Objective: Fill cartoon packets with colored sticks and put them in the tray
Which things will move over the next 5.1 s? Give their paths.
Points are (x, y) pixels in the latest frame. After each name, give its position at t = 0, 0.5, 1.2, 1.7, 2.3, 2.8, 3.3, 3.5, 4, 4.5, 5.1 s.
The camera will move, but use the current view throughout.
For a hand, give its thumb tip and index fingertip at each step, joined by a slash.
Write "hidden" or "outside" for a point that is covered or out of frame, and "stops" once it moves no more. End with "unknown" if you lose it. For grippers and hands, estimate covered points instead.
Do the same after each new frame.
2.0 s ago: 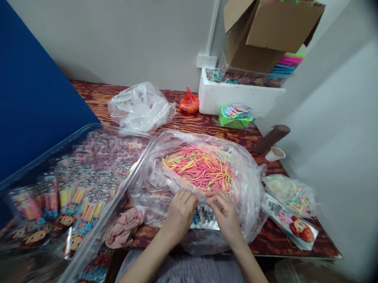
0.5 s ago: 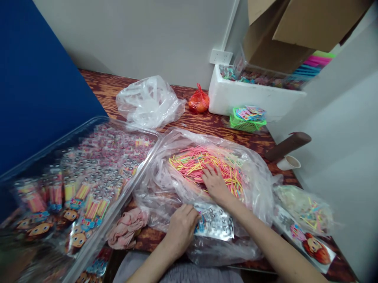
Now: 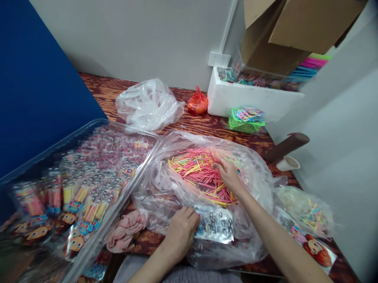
cartoon girl packet: (208, 224) (187, 187) (193, 182) (182, 196) (180, 202) (189, 208) (213, 204) (182, 204) (175, 205) (173, 207) (174, 208)
bunch of pink sticks: hidden (207, 179) (209, 177) (208, 189) (207, 191) (212, 193) (211, 191) (210, 191) (215, 188) (208, 197) (208, 199)
left hand: (199, 219)/(198, 226) (186, 176)/(188, 181) (194, 169)/(194, 173) (182, 183)/(181, 188) (180, 189)/(179, 193) (190, 200)/(194, 203) (207, 204)/(214, 204) (185, 194)/(189, 195) (174, 194)/(176, 197) (172, 196)/(173, 201) (172, 197)/(176, 195)
right hand: (214, 164)/(213, 171) (203, 177)/(208, 183) (206, 181)/(205, 181) (205, 190)/(204, 192) (207, 191)/(204, 192) (209, 192)/(203, 192) unknown

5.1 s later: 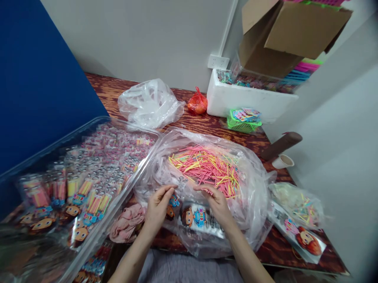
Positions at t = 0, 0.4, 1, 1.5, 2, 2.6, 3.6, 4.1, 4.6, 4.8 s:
cartoon girl packet: (174, 202) (178, 207) (178, 208) (170, 202) (162, 201) (159, 192) (161, 194) (161, 189) (164, 193) (164, 193)
bunch of pink sticks: (207, 192) (205, 184) (197, 181) (176, 188) (164, 195) (161, 185) stops
left hand: (173, 189)/(177, 188) (178, 194)/(184, 195) (179, 194)/(185, 193) (168, 196)/(171, 191) (160, 189)/(161, 188) (158, 181)/(160, 181) (160, 182)/(160, 180) (165, 187)/(158, 171) (180, 189)/(181, 178) (182, 189)/(183, 179)
right hand: (203, 191)/(195, 189) (205, 182)/(201, 182) (197, 174)/(195, 174) (174, 193)/(170, 184) (180, 187)/(175, 180) (204, 164)/(201, 163) (214, 156)/(214, 153) (212, 167)/(214, 171) (215, 166)/(216, 172) (216, 167)/(217, 172)

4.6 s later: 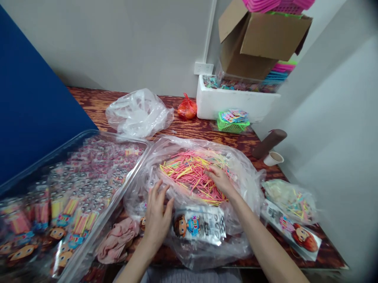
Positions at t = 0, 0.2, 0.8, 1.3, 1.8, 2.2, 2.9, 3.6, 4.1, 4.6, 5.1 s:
cartoon girl packet: (199, 226) (199, 226) (199, 226) (199, 226) (202, 224) (182, 208) (178, 213) (169, 216) (166, 218) (172, 217) (174, 224)
bunch of pink and orange sticks: (210, 172) (209, 173) (208, 194) (211, 197) (211, 199) (209, 198) (207, 200) (203, 199) (203, 200) (202, 199) (192, 190)
left hand: (170, 198)/(171, 187) (172, 198)/(173, 187) (200, 212)/(200, 193) (206, 223)/(204, 216) (194, 208)/(196, 213) (180, 203)/(182, 207) (177, 203)/(179, 208) (173, 198)/(171, 203) (170, 202)/(171, 206) (175, 204)/(177, 209) (178, 205)/(180, 213)
right hand: (205, 171)/(206, 176) (206, 172)/(207, 177) (202, 196)/(197, 196) (207, 197)/(201, 196) (206, 198)/(200, 196) (207, 197)/(201, 196) (205, 199)/(200, 200) (200, 199)/(195, 199) (200, 201)/(195, 200) (198, 200)/(194, 200) (190, 185)/(188, 185)

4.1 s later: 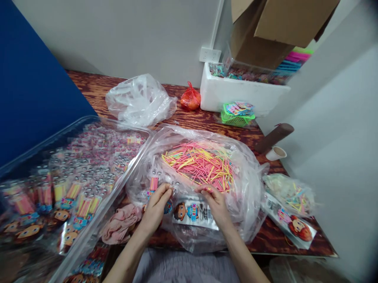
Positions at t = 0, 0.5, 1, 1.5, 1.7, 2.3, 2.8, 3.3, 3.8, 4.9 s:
cartoon girl packet: (169, 204) (173, 205) (174, 212) (169, 205) (169, 203) (159, 202) (152, 194) (153, 191) (150, 194) (151, 195)
bunch of pink and orange sticks: (205, 189) (204, 188) (197, 179) (182, 181) (179, 185) (163, 194) (154, 189) (154, 183) (149, 185) (149, 185)
left hand: (173, 190)/(174, 194) (177, 192)/(180, 197) (181, 193)/(182, 200) (170, 193)/(174, 188) (170, 195)/(173, 189) (158, 191)/(158, 184) (151, 186)/(154, 185) (150, 183)/(148, 176) (146, 188)/(143, 179) (208, 211)/(211, 187)
right hand: (203, 190)/(198, 190) (200, 189)/(197, 190) (194, 174)/(192, 174) (180, 188)/(178, 180) (185, 181)/(184, 170) (195, 174)/(189, 174) (210, 152)/(207, 154) (206, 155)/(203, 155) (209, 157)/(205, 159) (201, 205)/(193, 200)

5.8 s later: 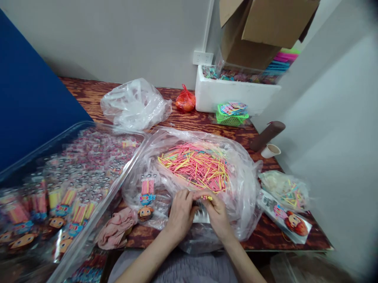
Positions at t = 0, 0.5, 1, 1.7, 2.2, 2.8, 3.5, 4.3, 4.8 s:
cartoon girl packet: (200, 212) (196, 207) (188, 207) (177, 207) (176, 209) (175, 204) (144, 191) (143, 194) (142, 195)
bunch of mostly yellow sticks: (207, 197) (210, 200) (209, 188) (208, 173) (195, 179) (179, 196) (145, 184) stops
left hand: (194, 205)/(197, 200) (186, 199)/(193, 196) (186, 196)/(187, 201) (180, 193)/(184, 195) (178, 195)/(183, 197) (174, 193)/(178, 192) (147, 186)/(133, 175) (150, 190)/(146, 178) (168, 192)/(168, 179)
right hand: (201, 196)/(195, 198) (204, 199)/(198, 202) (205, 175)/(205, 177) (203, 169)/(202, 167) (190, 173)/(184, 176) (181, 184)/(176, 181) (197, 168)/(200, 158) (204, 163)/(203, 166) (207, 167)/(208, 171)

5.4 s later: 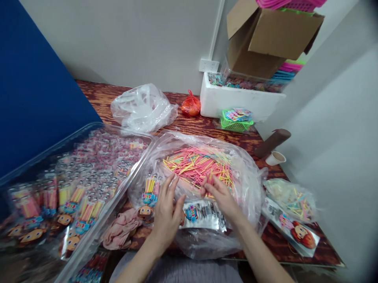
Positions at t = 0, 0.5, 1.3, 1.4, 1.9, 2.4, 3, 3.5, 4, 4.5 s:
cartoon girl packet: (199, 214) (199, 214) (199, 214) (199, 214) (199, 214) (205, 213) (187, 203) (175, 201) (171, 207) (168, 211)
bunch of pink and yellow sticks: (207, 182) (210, 186) (213, 201) (213, 206) (216, 210) (219, 203) (215, 203) (206, 199) (205, 185) (191, 180)
left hand: (182, 196)/(180, 178) (198, 218)/(204, 204) (200, 215)/(201, 201) (203, 216)/(203, 201) (198, 212)/(202, 209) (199, 201)/(201, 204) (184, 189)/(187, 192) (175, 190)/(180, 187) (174, 196)/(179, 194) (176, 197)/(182, 199)
right hand: (205, 183)/(203, 186) (206, 185)/(204, 189) (212, 193)/(212, 189) (213, 195)/(213, 194) (211, 207)/(204, 206) (214, 201)/(207, 199) (212, 200)/(205, 199) (201, 198)/(194, 198) (205, 181)/(201, 182) (191, 173)/(187, 176)

